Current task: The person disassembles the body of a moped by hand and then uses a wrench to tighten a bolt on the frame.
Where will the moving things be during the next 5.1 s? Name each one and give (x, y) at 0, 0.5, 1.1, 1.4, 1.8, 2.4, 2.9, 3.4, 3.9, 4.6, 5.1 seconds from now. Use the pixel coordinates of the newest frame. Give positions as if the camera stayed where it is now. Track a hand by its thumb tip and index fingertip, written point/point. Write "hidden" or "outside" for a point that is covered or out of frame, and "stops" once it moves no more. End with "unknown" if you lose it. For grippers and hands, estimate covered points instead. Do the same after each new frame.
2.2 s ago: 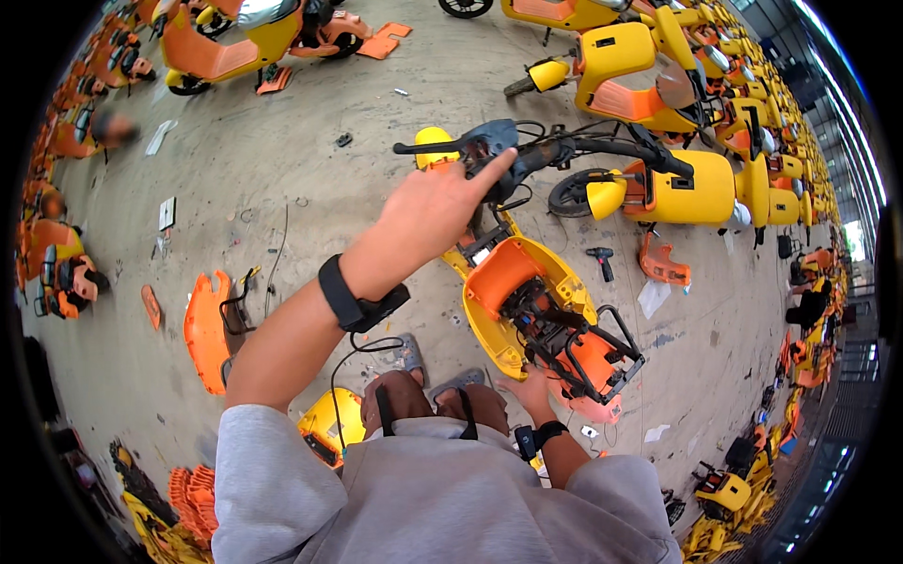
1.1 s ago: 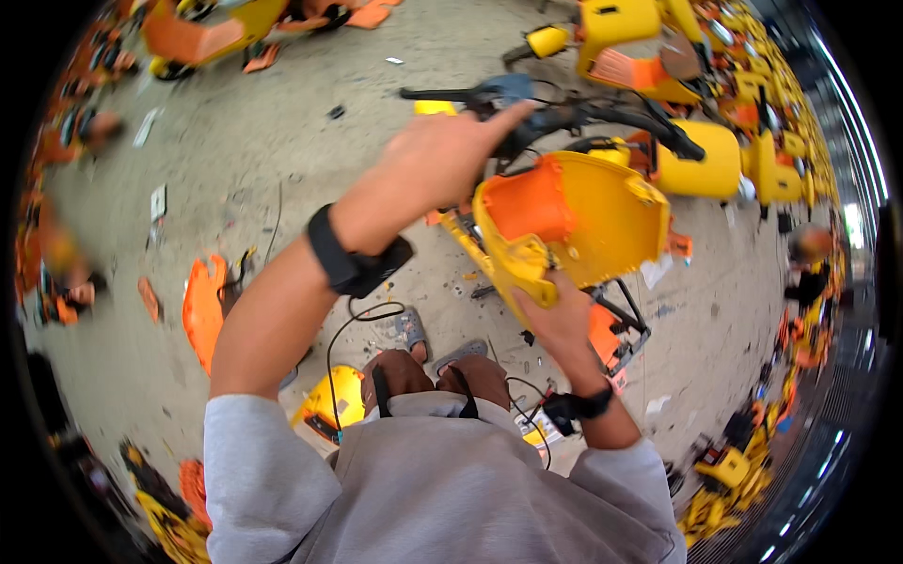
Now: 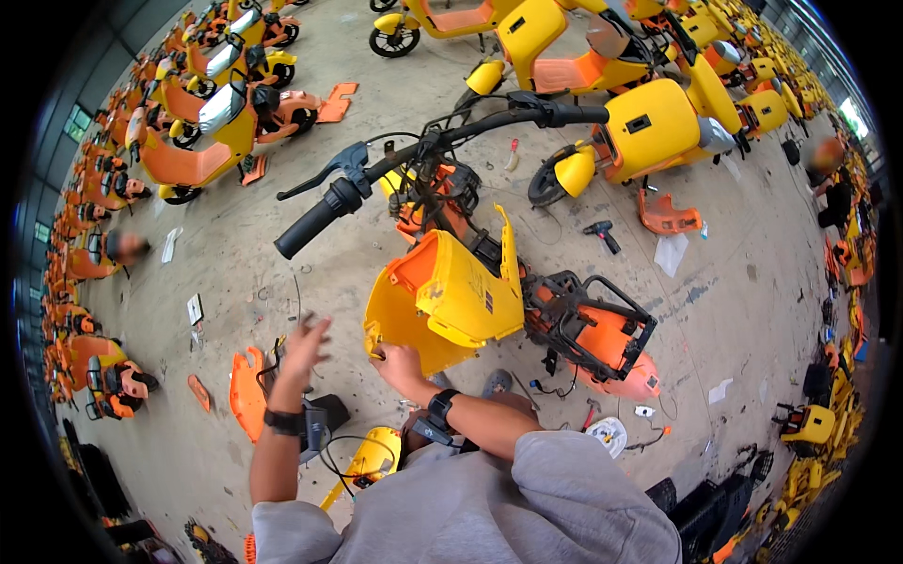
yellow moped body shell with orange insert: (444, 296) (454, 310) (457, 317) (457, 311) (431, 331) (400, 326) (341, 403) (310, 336) (350, 308) stops
left hand: (327, 319)/(317, 318) (411, 368)/(387, 348) (411, 385)/(390, 358) (410, 376)/(388, 359) (360, 401)/(352, 389) (316, 400)/(313, 388) (241, 459)/(237, 438) (242, 400)/(236, 395) (280, 364)/(277, 360) (357, 231)/(336, 179) (322, 237)/(307, 214)
right hand: (372, 358)/(377, 353) (401, 404)/(395, 377) (523, 356)/(506, 359) (525, 329)/(509, 334) (479, 351)/(464, 360) (428, 349)/(413, 354) (348, 440)/(337, 449) (348, 307)/(353, 319) (622, 425)/(617, 430) (582, 464)/(576, 463) (591, 480)/(585, 477)

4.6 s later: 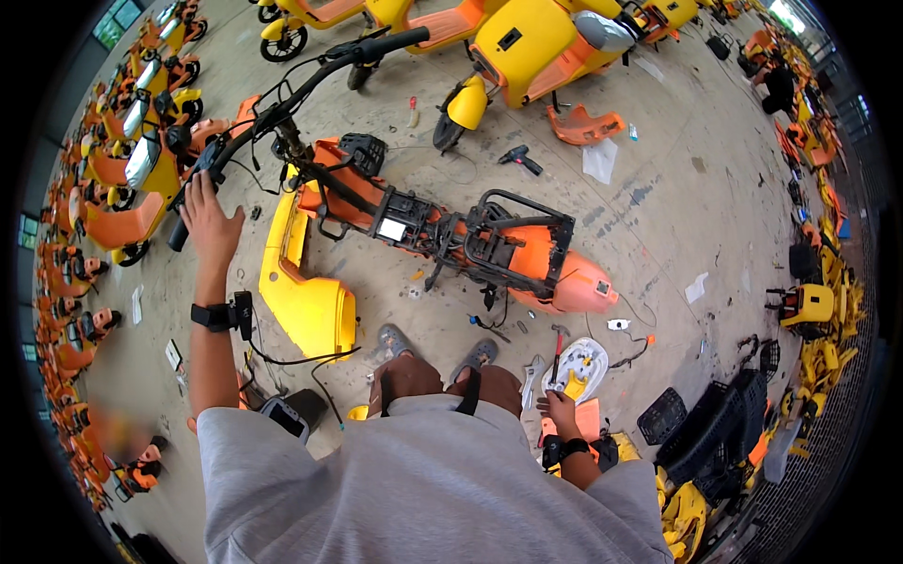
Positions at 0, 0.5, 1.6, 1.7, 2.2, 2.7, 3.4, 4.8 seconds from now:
left hand: (233, 208)/(203, 171) (213, 225)/(199, 210) (220, 226)/(201, 221) (219, 224)/(201, 219) (205, 214)/(183, 203) (394, 235)/(395, 231) (446, 275)/(450, 276) (558, 221)/(552, 217)
right hand: (548, 391)/(543, 391) (566, 406)/(561, 405) (532, 477)/(534, 471) (534, 479)/(536, 474) (570, 484)/(568, 481) (544, 488)/(540, 483) (518, 500)/(516, 495) (592, 510)/(594, 507)

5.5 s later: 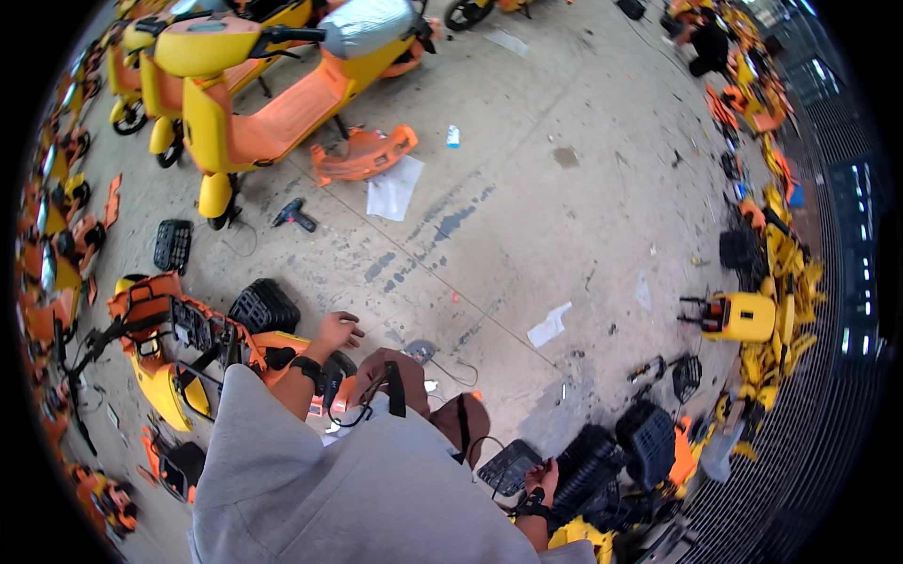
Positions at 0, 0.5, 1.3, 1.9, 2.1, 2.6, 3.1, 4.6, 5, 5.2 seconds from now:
left hand: (350, 322)/(356, 318) (319, 417)/(324, 413) (292, 414)/(296, 408) (354, 434)/(358, 428) (333, 412)/(339, 407) (263, 404)/(270, 402) (249, 376)/(258, 375) (354, 365)/(356, 365) (351, 344)/(354, 355) (342, 355)/(340, 358)
right hand: (554, 457)/(550, 460) (600, 325)/(601, 330) (295, 195)/(301, 197) (69, 306)/(63, 302) (68, 332)/(58, 322) (66, 292)/(63, 289) (66, 328)/(64, 322) (70, 329)/(69, 316) stops

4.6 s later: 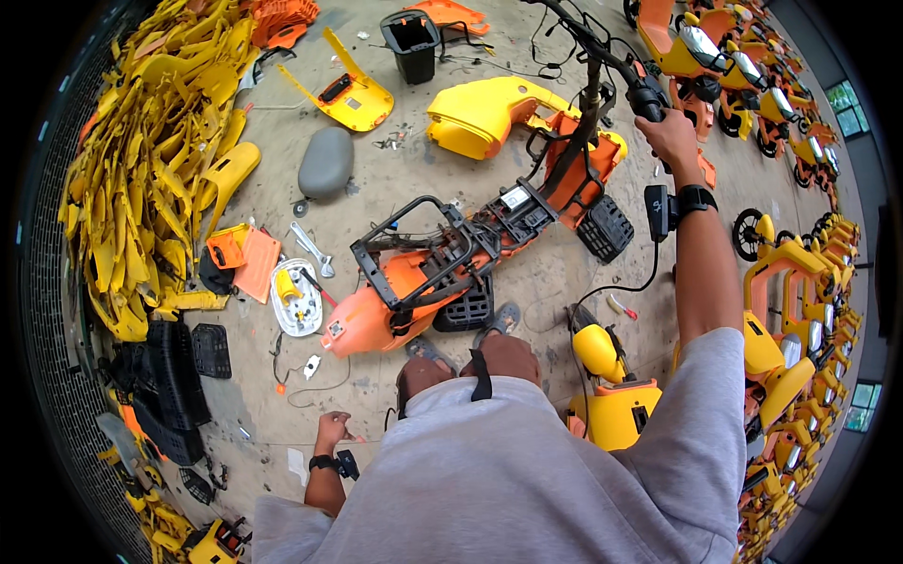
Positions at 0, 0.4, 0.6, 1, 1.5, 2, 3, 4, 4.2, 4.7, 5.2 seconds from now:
left hand: (344, 417)/(345, 408) (361, 423)/(355, 408) (357, 413)/(358, 402) (356, 419)/(357, 408) (353, 417)/(356, 409) (356, 418)/(359, 409) (369, 452)/(368, 444) (432, 503)/(430, 497) (427, 515)/(427, 509) (433, 526)/(436, 520) (343, 535)/(346, 530)
right hand: (642, 121)/(656, 127) (644, 123)/(662, 127) (646, 119)/(664, 123) (641, 118)/(662, 123) (639, 118)/(660, 124) (642, 120)/(662, 123) (656, 115)/(676, 111) (599, 130)/(627, 108) (326, 385)/(305, 355) (377, 321)/(380, 319) (408, 341)/(412, 340)

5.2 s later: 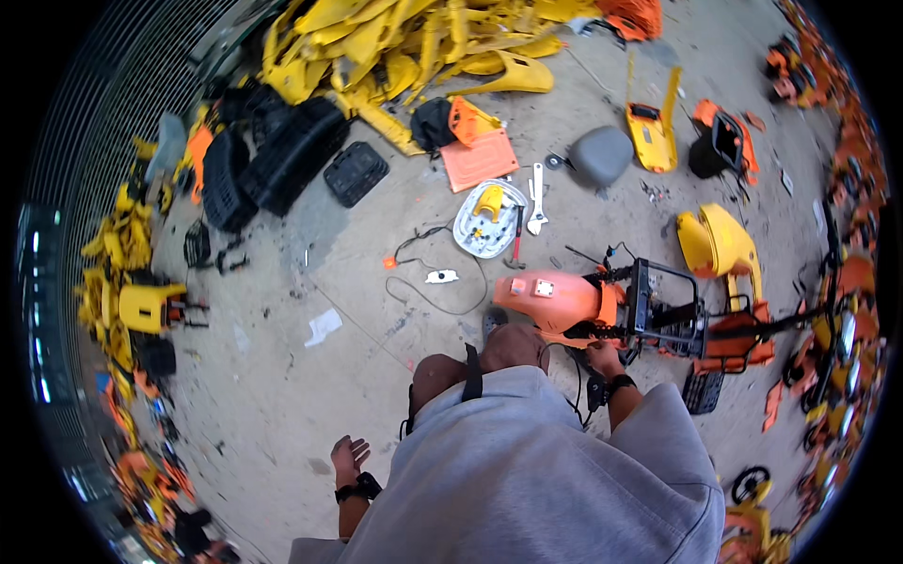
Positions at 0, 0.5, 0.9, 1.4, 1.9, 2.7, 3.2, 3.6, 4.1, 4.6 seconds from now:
left hand: (345, 440)/(347, 435) (311, 356)/(313, 358) (302, 313)/(307, 315) (324, 254)/(330, 256) (374, 180)/(375, 181) (545, 34)/(542, 40) (586, 4)/(582, 8) (629, 24)/(626, 28) (645, 33)/(643, 38) (669, 50)/(667, 53)
right hand: (587, 348)/(586, 349) (568, 355)/(565, 356) (538, 347)/(537, 348) (540, 351)/(541, 352) (622, 296)/(641, 300) (616, 244)/(609, 245) (554, 126)/(547, 132) (502, 96)/(496, 105) (532, 99)/(536, 106) (550, 164)/(542, 165)

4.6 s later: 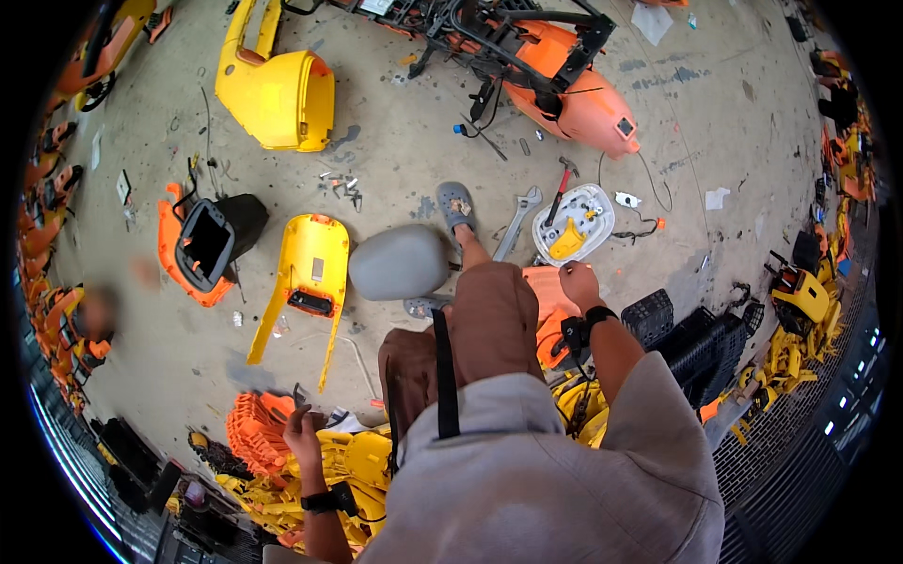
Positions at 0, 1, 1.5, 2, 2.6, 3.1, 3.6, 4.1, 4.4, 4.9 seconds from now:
small metal socket wrench: hidden (535, 273) (549, 322) (566, 392) (645, 310) (701, 215) (733, 130) (747, 66) outside outside
left hand: (309, 414)/(312, 408) (386, 334)/(400, 336) (390, 216)/(396, 219) (537, 62)/(536, 72) (593, 19)/(589, 29) (667, 71)/(667, 79) (647, 79)/(643, 80) (610, 9)/(612, 12) (595, 44)/(592, 45) (581, 51)/(575, 56)
right hand: (561, 268)/(564, 269) (523, 284)/(526, 282) (561, 403)/(549, 413) (567, 394)/(563, 386) (637, 307)/(627, 312) (703, 268)/(696, 267) (740, 214)/(739, 220) (748, 67)/(745, 70) outside outside

